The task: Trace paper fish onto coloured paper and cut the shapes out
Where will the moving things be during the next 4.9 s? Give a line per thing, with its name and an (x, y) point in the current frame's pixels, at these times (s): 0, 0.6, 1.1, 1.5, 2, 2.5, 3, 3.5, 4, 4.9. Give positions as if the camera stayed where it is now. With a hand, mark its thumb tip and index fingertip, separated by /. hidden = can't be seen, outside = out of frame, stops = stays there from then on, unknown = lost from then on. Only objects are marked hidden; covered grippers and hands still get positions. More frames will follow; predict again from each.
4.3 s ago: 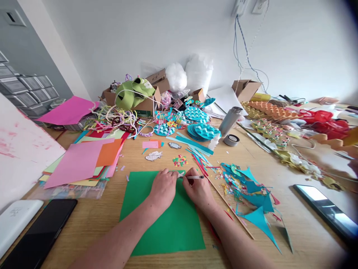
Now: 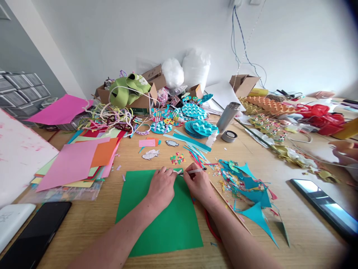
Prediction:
grey pen with black tip: (193, 171) (193, 171) (195, 170) (195, 170) (198, 169) (198, 169) (198, 170) (187, 175) (182, 177) (180, 177)
left hand: (171, 180)/(178, 176) (171, 181)/(178, 176) (172, 182)/(178, 176) (173, 183)/(181, 177) (173, 183)/(181, 177) (173, 183)/(181, 177) (171, 182)/(181, 170) (161, 178)/(170, 156) (159, 178)/(168, 157) (159, 177)/(169, 159)
right hand: (184, 172)/(186, 176) (186, 173)/(187, 175) (188, 173)/(189, 176) (188, 173)/(190, 175) (189, 172)/(191, 175) (190, 173)/(192, 175) (190, 172)/(192, 175) (180, 176)/(179, 176) (175, 178)/(172, 178) (173, 179)/(169, 177)

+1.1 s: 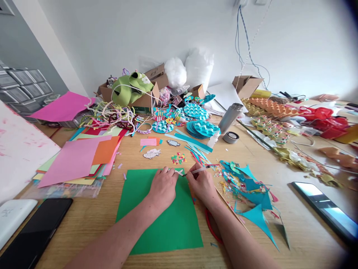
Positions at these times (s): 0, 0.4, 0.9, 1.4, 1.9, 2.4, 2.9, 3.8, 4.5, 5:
grey pen with black tip: (196, 170) (197, 170) (199, 169) (199, 169) (200, 170) (188, 175) (183, 177) (181, 177) (179, 178) (177, 181)
left hand: (173, 181)/(179, 176) (174, 182)/(182, 176) (174, 182)/(182, 177) (174, 183)/(182, 177) (171, 181)/(182, 170) (162, 177)/(171, 156) (160, 178)/(169, 157) stops
right hand: (189, 173)/(190, 176) (189, 173)/(191, 175) (190, 172)/(192, 175) (191, 173)/(193, 175) (191, 172)/(193, 175) (181, 175)/(180, 176) (176, 178)/(173, 177) (174, 179)/(170, 177) (174, 179)/(167, 176) (173, 181)/(166, 178)

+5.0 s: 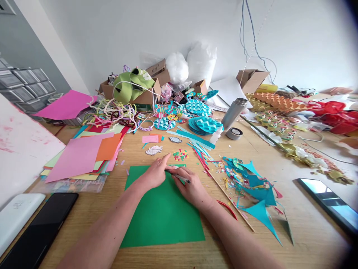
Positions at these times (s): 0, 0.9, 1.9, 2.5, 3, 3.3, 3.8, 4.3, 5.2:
grey pen with black tip: (179, 176) (183, 174) (185, 173) (188, 172) (187, 173) (187, 173) (195, 171) (193, 175) (193, 177)
left hand: (160, 172)/(171, 154) (161, 173)/(171, 156) (162, 172)/(172, 157) (162, 172)/(172, 158) (162, 172)/(173, 158) (162, 173)/(173, 159) stops
right hand: (175, 177)/(168, 174) (179, 176)/(175, 175) (180, 175)/(176, 175) (183, 175)/(180, 175) (180, 174)/(177, 174) (180, 174)/(177, 174) (186, 171)/(184, 172) (185, 175)/(183, 176) (186, 176)/(184, 177)

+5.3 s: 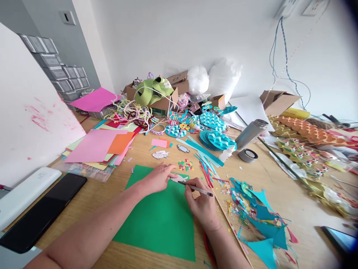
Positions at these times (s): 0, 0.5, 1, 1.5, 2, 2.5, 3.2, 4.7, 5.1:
grey pen with black tip: (196, 188) (191, 186) stops
right hand: (187, 187)/(185, 187) (183, 184)/(181, 185) stops

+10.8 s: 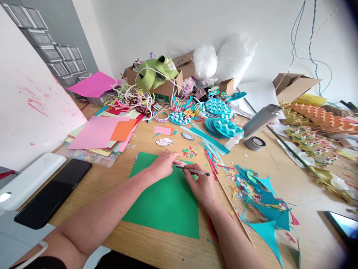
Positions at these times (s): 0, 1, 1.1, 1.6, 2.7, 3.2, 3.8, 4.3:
grey pen with black tip: (193, 170) (194, 171) (193, 171) (193, 171) (203, 170) (215, 170) (212, 159) (189, 147)
left hand: (170, 165)/(183, 157) (169, 165)/(183, 157) (170, 165)/(183, 158) (170, 164)/(183, 157) (170, 165)/(183, 158) (177, 170)/(186, 164) (197, 189)/(194, 170) (194, 186)/(188, 171)
right hand: (186, 170)/(182, 169) (187, 171)/(184, 169) (186, 171)/(183, 169) (186, 171)/(183, 169) (194, 170)/(192, 171) (205, 164)/(204, 165) (197, 153)/(199, 157) (180, 146)/(181, 152)

